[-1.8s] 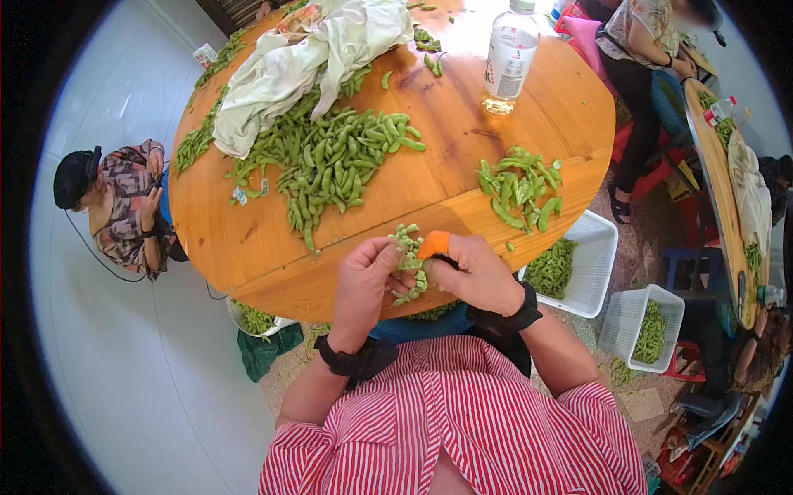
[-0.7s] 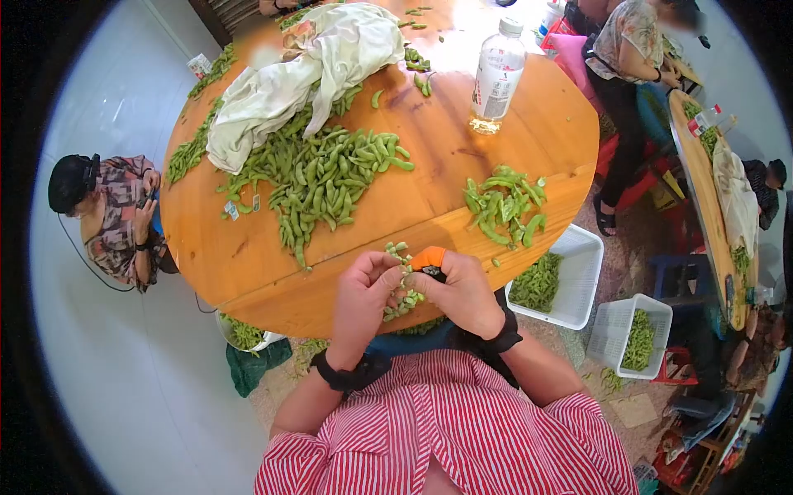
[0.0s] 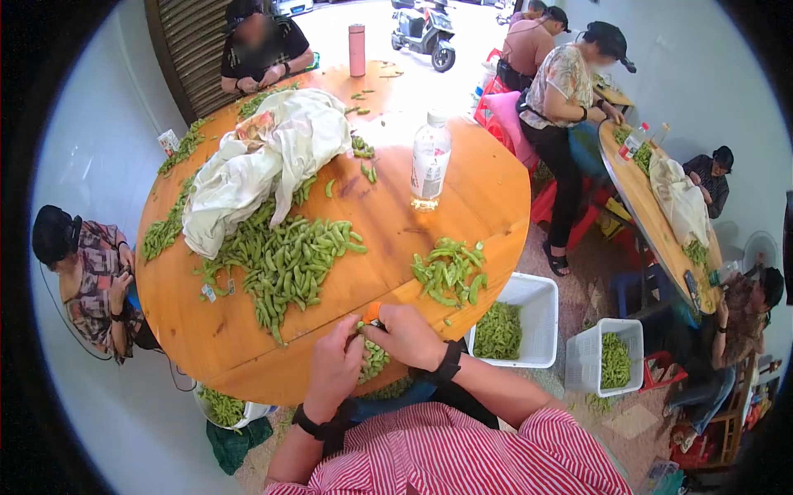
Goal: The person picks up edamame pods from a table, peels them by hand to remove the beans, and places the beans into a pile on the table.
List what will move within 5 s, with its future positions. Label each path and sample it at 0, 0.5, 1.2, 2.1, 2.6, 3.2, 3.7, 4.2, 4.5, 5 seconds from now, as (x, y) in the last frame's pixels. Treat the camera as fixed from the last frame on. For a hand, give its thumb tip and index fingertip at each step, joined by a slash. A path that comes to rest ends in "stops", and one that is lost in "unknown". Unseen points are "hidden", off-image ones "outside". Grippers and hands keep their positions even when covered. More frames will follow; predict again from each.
small black-handled knife: (375, 324) (389, 325) (408, 325) (418, 342) (417, 344) (398, 345) (396, 347) (389, 349) (392, 342) (389, 340)
left hand: (356, 336)/(360, 319) (358, 339)/(354, 327) (288, 272)/(277, 264) (291, 247)/(284, 244) (302, 266)/(293, 260) (374, 356)/(365, 351) (373, 359)/(366, 353) (373, 363)/(363, 357) (370, 360)/(364, 353) (361, 348)/(364, 346)
right hand: (365, 328)/(373, 324) (408, 297)/(413, 294) (405, 330)/(403, 322) (408, 350)/(411, 343) (406, 349)/(408, 341) (389, 352)/(382, 350) (390, 352)/(390, 347) (386, 354)/(385, 346) (383, 349)/(381, 348) (377, 346)/(374, 346)

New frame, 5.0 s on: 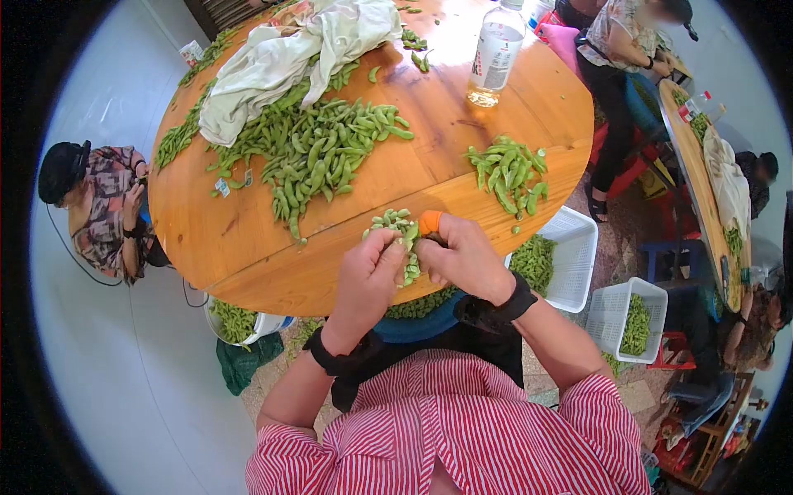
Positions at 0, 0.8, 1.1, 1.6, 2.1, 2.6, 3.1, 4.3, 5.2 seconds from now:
small black-handled knife: (435, 239) (442, 226) (452, 266) (451, 269) (451, 270) (455, 267) (451, 236) hidden (447, 227)
green edamame pod: (409, 239) (410, 229) (414, 230) (415, 229) (412, 229) (421, 228) (425, 228) hidden hidden
green edamame pod: hidden hidden hidden hidden hidden hidden hidden (404, 133) (417, 223)
left hand: (399, 246)/(402, 245) (400, 227)/(409, 232) (413, 230)/(411, 239) (409, 227)/(415, 237) (405, 236)/(414, 230) (412, 239)/(419, 236) (408, 235)/(410, 228) (394, 142)/(400, 125) (409, 236)/(410, 218)
right hand: (420, 244)/(414, 245) (419, 229)/(416, 232) (419, 230)/(419, 240) (422, 227)/(420, 239) (424, 221)/(422, 229) (431, 220)/(429, 230) (426, 237)/(427, 228) (483, 231)/(471, 216) (436, 229)/(425, 225)

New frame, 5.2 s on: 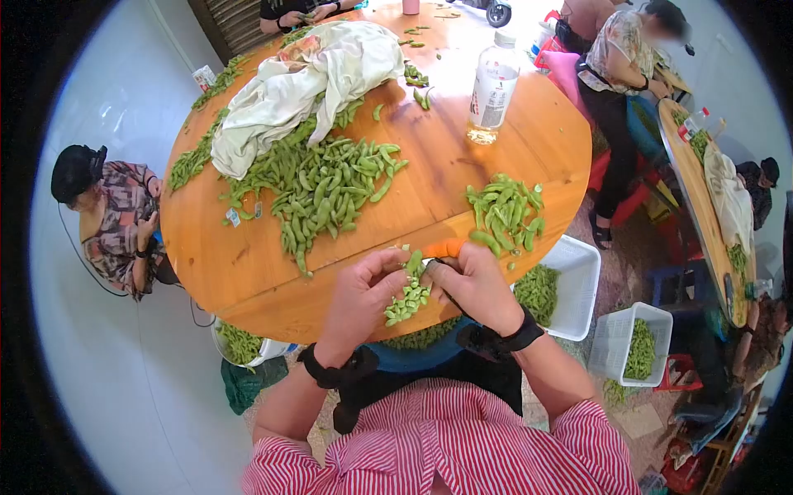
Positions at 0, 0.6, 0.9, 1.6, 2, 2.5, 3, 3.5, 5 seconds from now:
small black-handled knife: (442, 266) (442, 277) (437, 276) (425, 282) (430, 287) (437, 283) (434, 287) (449, 310) (444, 274)
green edamame pod: (414, 262) (416, 277) (418, 280) (410, 284) (411, 290) (412, 286) stops
left hand: (406, 274)/(408, 257) (405, 292)/(407, 277) (405, 296)/(409, 283) (402, 292)/(397, 284) (402, 291)/(403, 297) (407, 298)/(404, 285) (406, 292)/(403, 283) (399, 274)/(409, 294) (398, 278)/(396, 273)
right hand: (431, 268)/(421, 264) (437, 279)/(442, 275) (435, 283)/(441, 281) (426, 289)/(429, 281) (425, 293)/(427, 287) (426, 291)/(421, 290) (424, 286)/(419, 288) (421, 284)/(418, 289) (426, 281)/(426, 276)

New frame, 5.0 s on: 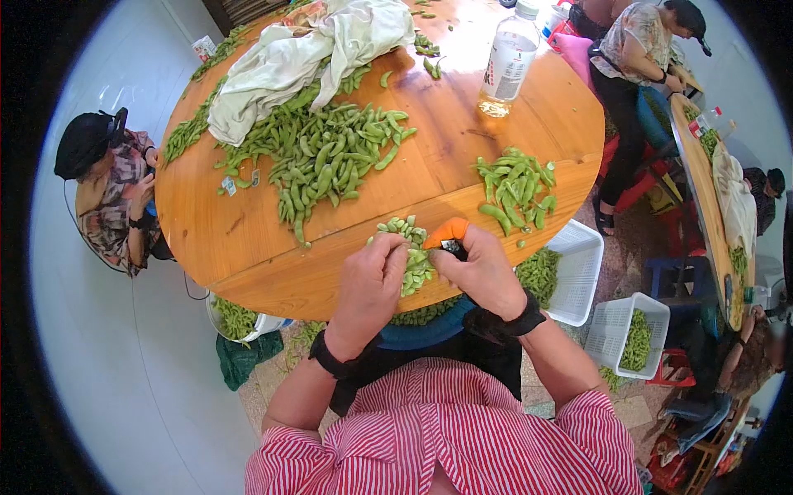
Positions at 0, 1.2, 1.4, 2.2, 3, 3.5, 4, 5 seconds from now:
small black-handled knife: (452, 249) (512, 207) (504, 213) (463, 246) (449, 264) stops
green edamame pod: (418, 254) (490, 211) hidden hidden hidden hidden hidden hidden
green edamame pod: hidden hidden hidden (341, 198) (421, 251) (424, 265) (420, 266) (416, 262)
left hand: (404, 250)/(401, 245) (380, 253)/(385, 240) (340, 216)/(336, 202) (341, 206)/(336, 205) (416, 268)/(412, 256) (421, 274)/(412, 269) (413, 275)/(407, 268) (406, 259)/(411, 271)
right hand: (433, 255)/(433, 250) (504, 208)/(504, 198) (525, 201)/(531, 176) (445, 253)/(439, 240) (437, 271)/(432, 258) (440, 267)/(439, 259) (434, 271)/(425, 257) (425, 265)/(427, 255)

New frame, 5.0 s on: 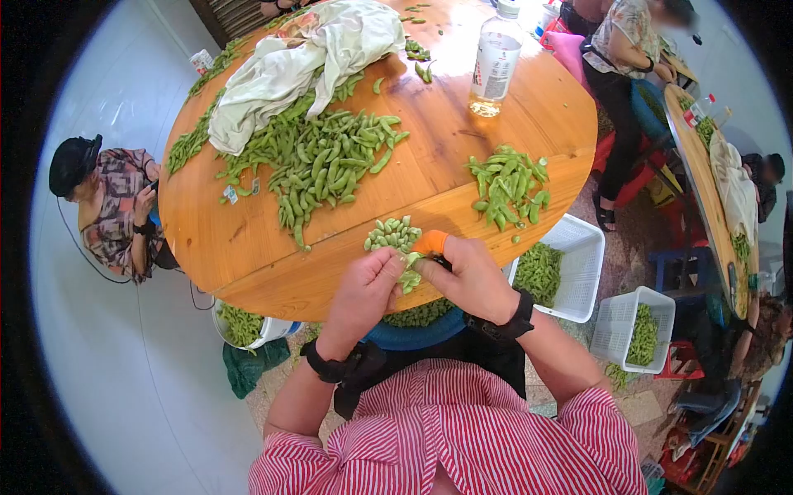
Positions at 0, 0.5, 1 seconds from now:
small black-handled knife: (439, 260) (446, 260) (450, 297)
left hand: (401, 257)/(407, 269) (411, 273)/(412, 254) (403, 268)/(409, 257)

